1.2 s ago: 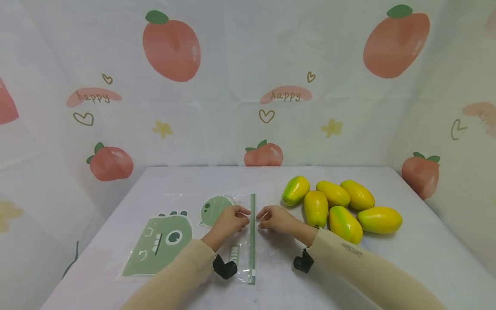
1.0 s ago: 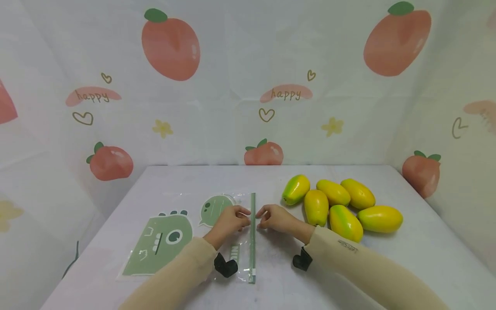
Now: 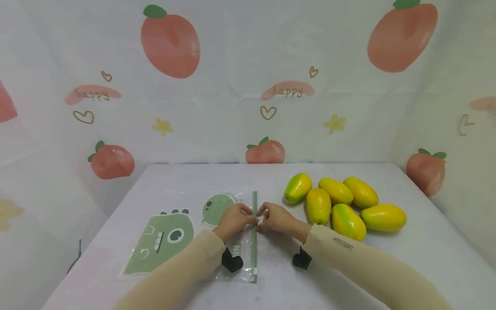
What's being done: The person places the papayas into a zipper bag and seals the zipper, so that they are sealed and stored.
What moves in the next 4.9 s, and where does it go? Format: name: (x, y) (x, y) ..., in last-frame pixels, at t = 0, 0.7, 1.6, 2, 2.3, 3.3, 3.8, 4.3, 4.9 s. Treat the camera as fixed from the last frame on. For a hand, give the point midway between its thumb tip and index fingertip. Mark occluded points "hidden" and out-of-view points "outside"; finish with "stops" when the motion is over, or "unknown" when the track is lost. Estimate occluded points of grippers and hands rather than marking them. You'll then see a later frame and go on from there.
clear zipper bag with green dinosaur print: (191, 234) (192, 234) (200, 231) (212, 227) (230, 226) (229, 226) (230, 228) (231, 228) (231, 234)
left hand: (253, 220) (247, 217) (250, 214) (244, 198) (231, 195) (244, 194) (243, 196) (243, 192) (249, 209)
right hand: (256, 224) (256, 225) (253, 223) (258, 210) (269, 201) (268, 203) (269, 204) (273, 206) (272, 208)

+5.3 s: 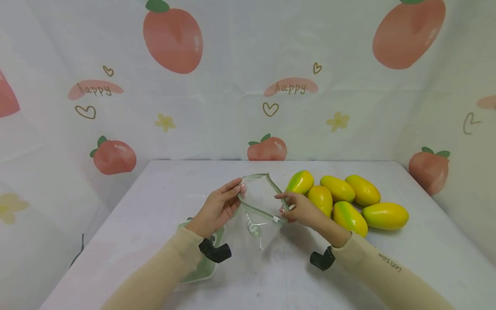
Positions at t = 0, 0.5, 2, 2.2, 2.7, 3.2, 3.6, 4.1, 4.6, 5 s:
left hand: (239, 185) (251, 203) stops
right hand: (276, 207) (273, 204) (273, 204) (272, 204) (271, 202) (275, 194) (290, 180) (322, 168) (344, 185) (351, 200)

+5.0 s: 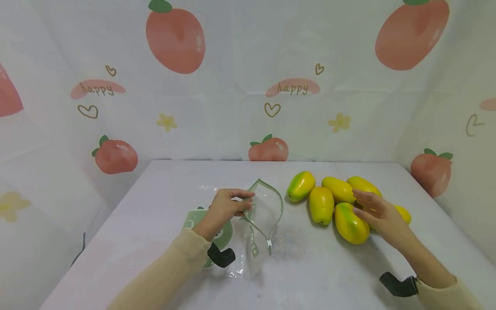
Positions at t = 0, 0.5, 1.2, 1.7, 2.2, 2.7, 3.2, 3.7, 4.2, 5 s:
yellow papaya with green stripe: (352, 224) (352, 224) (350, 225) (349, 225) (348, 225) (348, 225) (348, 225) (349, 225) (351, 225) (342, 206)
right hand: (353, 201) (349, 212) (348, 218) (346, 221) stops

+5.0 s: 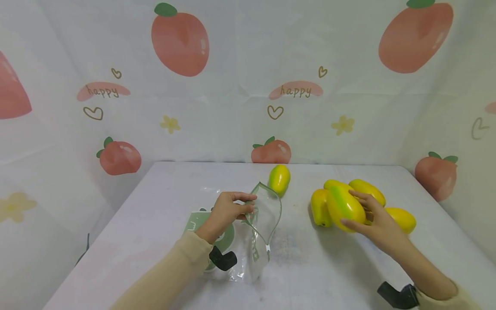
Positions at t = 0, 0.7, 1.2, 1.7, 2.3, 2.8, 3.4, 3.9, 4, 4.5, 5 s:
yellow papaya with green stripe: (346, 208) (321, 207) (303, 211) (292, 213) (286, 214) (282, 218) (276, 218) stops
right hand: (345, 206) (321, 207) (307, 214) (294, 215) (291, 214) (288, 214) (289, 216) (289, 214) (289, 214) (292, 212) (304, 206)

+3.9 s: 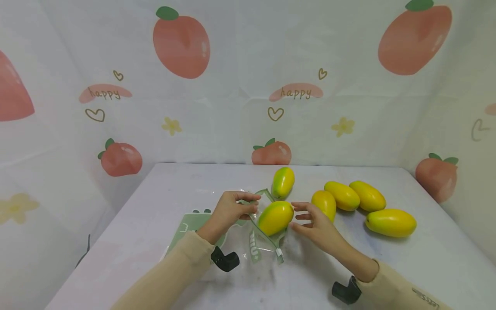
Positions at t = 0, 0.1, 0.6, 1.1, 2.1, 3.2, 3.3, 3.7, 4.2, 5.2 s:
yellow papaya: (324, 205) (324, 205) (324, 205) (324, 205) (324, 205) (318, 208) (316, 208) (313, 207) (315, 207) (319, 203)
right hand: (289, 215) (289, 215) (292, 213) (304, 207) (331, 194) (321, 205) (319, 207) (316, 209) (317, 209) (324, 204)

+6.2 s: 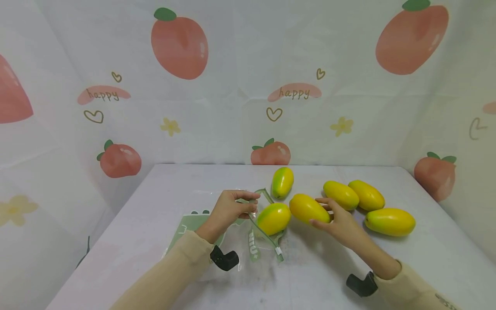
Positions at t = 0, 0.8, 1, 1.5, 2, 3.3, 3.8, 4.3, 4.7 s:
yellow papaya with green stripe: (273, 219) (260, 222) (257, 223) (255, 224) (262, 222) (258, 227) (256, 229) stops
yellow papaya: (309, 211) (297, 216) (295, 218) (292, 219) (298, 214) (294, 223) (290, 225) (288, 224) (284, 220)
right hand: (311, 212) (300, 218) (298, 219) (295, 220) (301, 216) (296, 223) (292, 225) (289, 224) (287, 220)

